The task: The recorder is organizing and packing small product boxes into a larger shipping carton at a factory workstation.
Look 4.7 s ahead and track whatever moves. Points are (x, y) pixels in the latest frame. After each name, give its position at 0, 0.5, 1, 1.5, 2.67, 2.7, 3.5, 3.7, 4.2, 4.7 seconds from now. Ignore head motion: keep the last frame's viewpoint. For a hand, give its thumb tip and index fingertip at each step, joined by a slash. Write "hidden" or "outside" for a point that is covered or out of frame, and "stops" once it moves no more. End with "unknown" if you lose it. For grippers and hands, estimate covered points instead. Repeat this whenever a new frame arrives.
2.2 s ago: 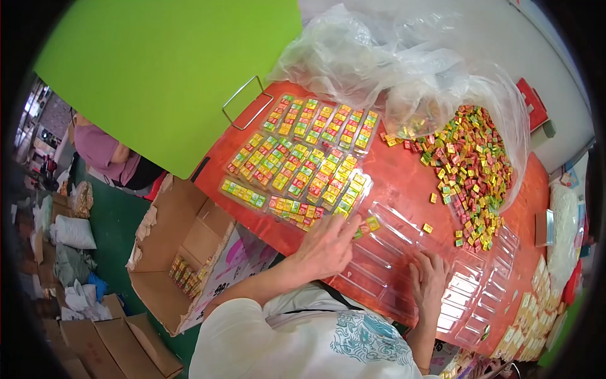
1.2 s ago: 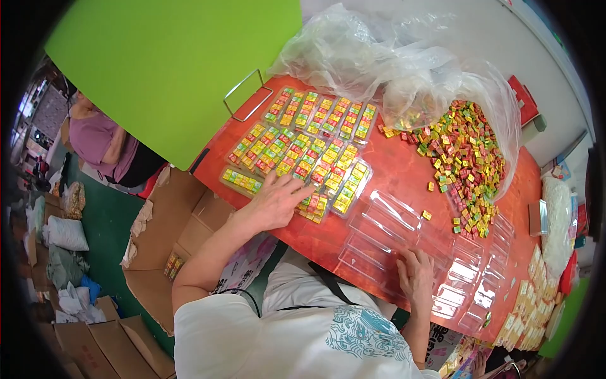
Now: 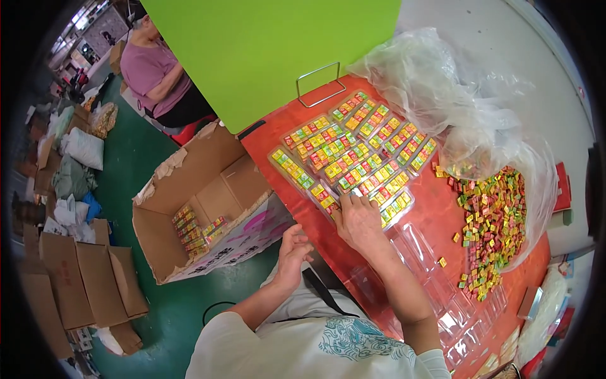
clear tray of colorful small boxes: (330, 205) (321, 214) (303, 231) (259, 245) (222, 224) (221, 224) (221, 225) (226, 221) (211, 217) (211, 217)
left hand: (308, 246)/(300, 227) (312, 232)/(303, 214) (303, 233)/(302, 218) (258, 238)/(262, 227) (222, 224)/(227, 212) (223, 224)/(227, 212) (223, 220)/(222, 213) (226, 218)/(226, 211) (227, 188)/(224, 174) (273, 195)/(266, 181)
right hand: (338, 210)/(346, 203) (328, 221)/(338, 216) (313, 247)/(319, 235) (272, 254)/(274, 235) (309, 251)/(301, 238) (309, 251)/(301, 238) (306, 249)/(299, 237) (310, 251)/(301, 237) (300, 221)/(293, 200) (298, 194)/(305, 169)

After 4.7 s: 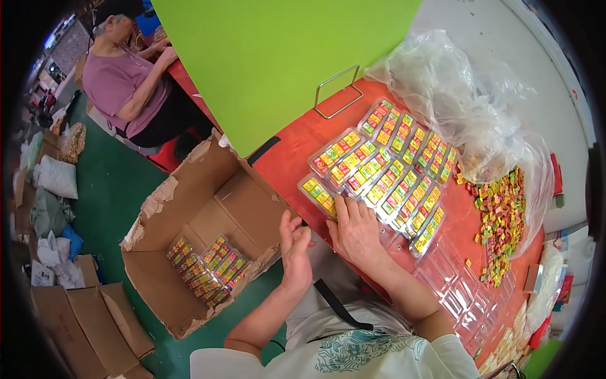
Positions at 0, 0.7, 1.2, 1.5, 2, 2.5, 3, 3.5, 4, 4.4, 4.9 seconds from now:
clear tray of colorful small boxes: (325, 200) (302, 229) (283, 251) (231, 245) (204, 235) (213, 240) (206, 239) stops
clear tray of colorful small boxes: (428, 230) (428, 230) (428, 230) (428, 230) (428, 230) (428, 230) (428, 230) (428, 230) (428, 230) (413, 237) (372, 280)
left hand: (306, 230)/(290, 212) (308, 234)/(303, 217) (288, 248)/(287, 229) (244, 248)/(240, 231) (211, 239)/(208, 227) (218, 245)/(220, 235) (212, 244)/(211, 232) (197, 245)/(195, 234) (306, 259)/(308, 237) (375, 278)/(373, 254) (357, 300)/(359, 286)
right hand: (332, 223)/(340, 196) (316, 261)/(321, 226) (307, 261)/(298, 239) (291, 241)/(279, 220) (301, 235)/(289, 212) (303, 237)/(292, 213) (299, 235)/(287, 211) (284, 239)/(273, 219) (418, 216)/(429, 200) (432, 220)/(435, 216) (390, 259)/(397, 249)

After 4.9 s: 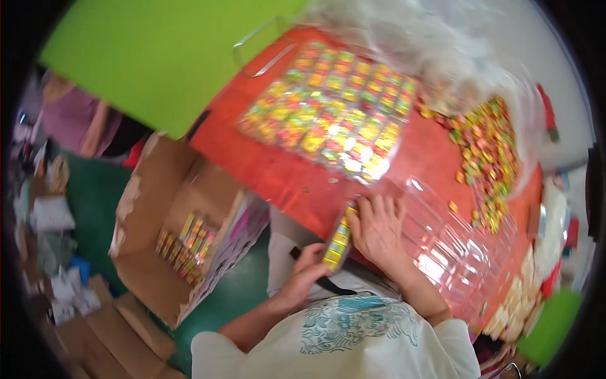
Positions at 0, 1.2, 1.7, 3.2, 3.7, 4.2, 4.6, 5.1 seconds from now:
clear tray of colorful small boxes: (340, 239) (183, 211) (189, 216) (185, 219) stops
clear tray of colorful small boxes: (383, 150) (383, 150) (383, 150) (383, 150) (383, 150) (379, 156) (361, 193) (350, 225)
left hand: (325, 263)/(329, 247) (190, 218)/(186, 209) (194, 223)/(194, 216) (185, 216)/(179, 209) (263, 221)/(265, 201) (344, 220)/(342, 199) (324, 247)/(315, 233) (344, 250)/(339, 236)
right hand: (354, 214)/(361, 201) (281, 195)/(271, 170) (291, 198)/(281, 173) (273, 206)/(260, 179) (406, 145)/(417, 131) (396, 141)/(401, 142) (379, 176)/(384, 169) (359, 204)/(363, 191)

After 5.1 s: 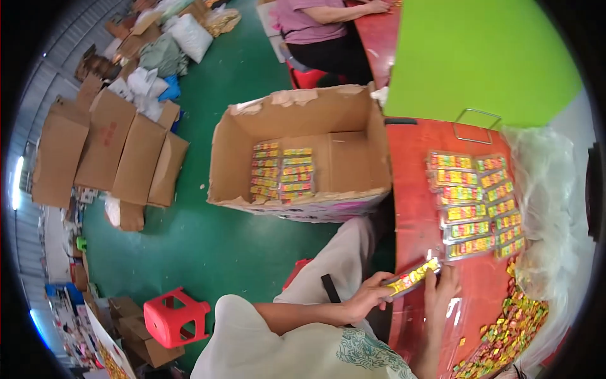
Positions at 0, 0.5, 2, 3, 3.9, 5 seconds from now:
clear tray of colorful small boxes: (413, 278) (374, 282) (302, 135) (305, 142) (294, 141) (281, 146)
left hand: (393, 288)/(395, 277) (350, 285)/(360, 272) (290, 254)/(291, 240) (276, 146)/(272, 141) (282, 155)/(273, 144) (280, 157)/(274, 151)
right hand: (431, 271)/(440, 266) (404, 275)/(406, 261) (315, 133)/(315, 137) (316, 141)/(317, 144) (304, 139)/(306, 141) (285, 143)/(288, 145)

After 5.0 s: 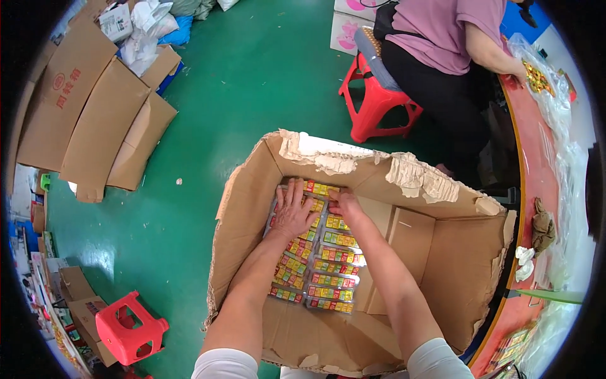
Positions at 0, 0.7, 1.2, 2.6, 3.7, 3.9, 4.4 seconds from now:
clear tray of colorful small boxes: (320, 189) (315, 185) stops
left hand: (318, 214)/(310, 200) (321, 214)/(314, 195) (319, 215)/(315, 194) (304, 208)/(302, 191) (309, 222)/(304, 193) stops
right hand: (329, 189)/(330, 191) (325, 188)/(333, 189) (327, 191)/(336, 193) (323, 194)/(332, 196) (315, 211)/(317, 190) (311, 211)/(314, 189) (292, 211)/(295, 187)

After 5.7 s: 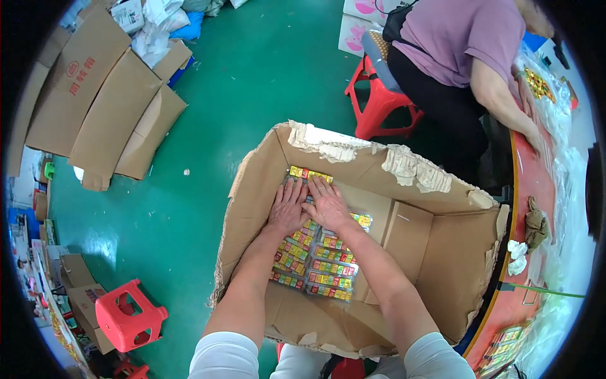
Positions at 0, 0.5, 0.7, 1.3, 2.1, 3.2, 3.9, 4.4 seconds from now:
clear tray of colorful small boxes: hidden hidden hidden hidden outside (468, 366) outside outside
left hand: (307, 211)/(304, 185) (314, 203)/(312, 176) (318, 201)/(313, 176) unknown
right hand: (305, 205)/(313, 181) (353, 231)/(356, 212) (366, 249)/(369, 228) (401, 307)/(407, 283) outside (483, 374)/(476, 373) outside outside

